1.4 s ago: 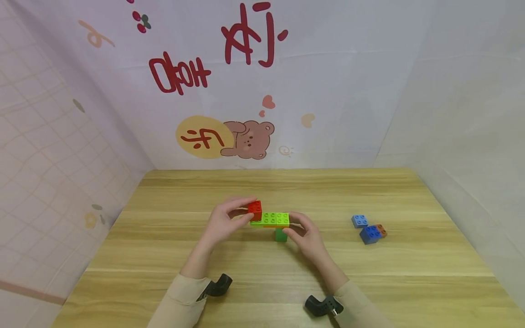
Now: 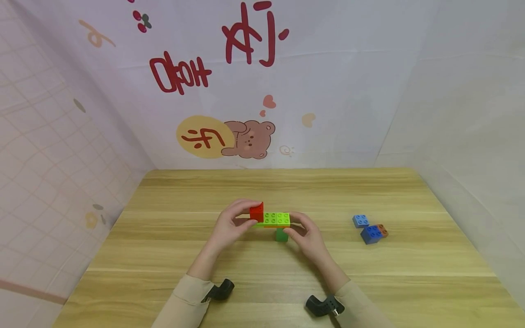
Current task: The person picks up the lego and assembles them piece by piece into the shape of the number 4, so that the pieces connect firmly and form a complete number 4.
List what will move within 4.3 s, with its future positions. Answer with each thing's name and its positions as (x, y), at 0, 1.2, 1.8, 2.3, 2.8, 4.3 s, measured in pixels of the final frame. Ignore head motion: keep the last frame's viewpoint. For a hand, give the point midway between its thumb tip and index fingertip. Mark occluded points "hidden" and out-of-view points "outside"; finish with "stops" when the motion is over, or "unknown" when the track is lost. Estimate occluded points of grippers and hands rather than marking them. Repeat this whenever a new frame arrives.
right hand: (285, 224) (285, 224) (286, 224) (286, 224) (286, 224) (311, 225)

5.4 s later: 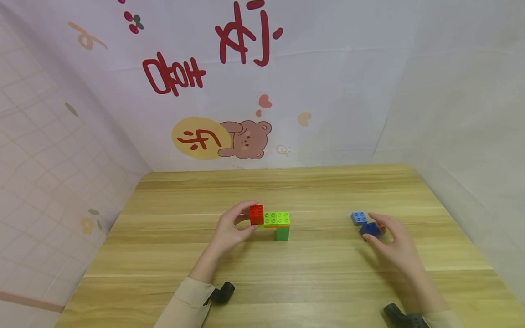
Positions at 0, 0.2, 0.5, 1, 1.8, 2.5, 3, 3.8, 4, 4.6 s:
dark blue lego brick: (370, 231) (370, 231) (370, 231) (369, 231) (355, 230) (321, 223) (304, 215) (289, 212) stops
right hand: (370, 228) (372, 228) (373, 230) (372, 231) (359, 230) (325, 223) (307, 215) (290, 211) stops

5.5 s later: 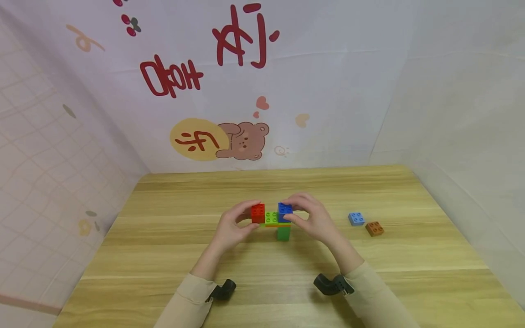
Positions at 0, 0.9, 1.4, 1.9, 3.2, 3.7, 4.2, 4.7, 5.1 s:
right hand: (283, 212) (284, 212) (285, 211) (291, 211) (380, 225) (380, 228) stops

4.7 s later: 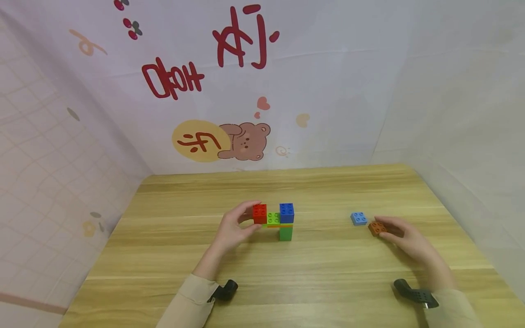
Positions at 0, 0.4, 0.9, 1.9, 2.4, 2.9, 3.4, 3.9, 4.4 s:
brown lego brick: (377, 228) (379, 229) (369, 227) (315, 212) (298, 207) (289, 205) stops
right hand: (380, 227) (381, 229) (370, 229) (317, 214) (300, 208) (289, 206) stops

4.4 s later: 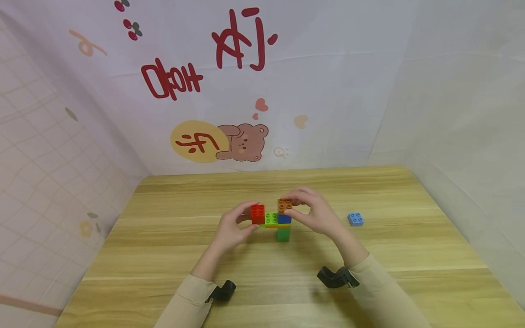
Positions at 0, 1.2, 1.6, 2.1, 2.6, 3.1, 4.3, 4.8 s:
right hand: (284, 207) (283, 208) (286, 206) (298, 213) (329, 218) (351, 217) (357, 222) (359, 225)

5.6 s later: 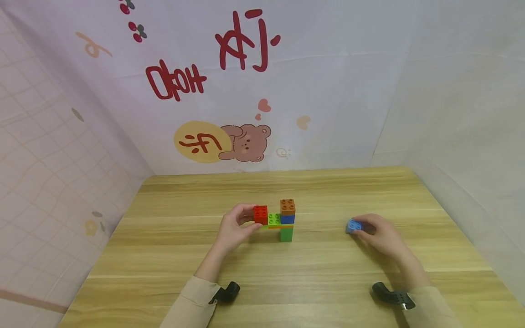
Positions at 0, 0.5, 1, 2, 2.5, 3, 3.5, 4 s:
light blue lego brick: (354, 226) (330, 206) (297, 199) (262, 208) stops
right hand: (356, 227) (332, 208) (299, 201) (261, 210) (262, 210) (262, 211) (263, 209) (278, 204)

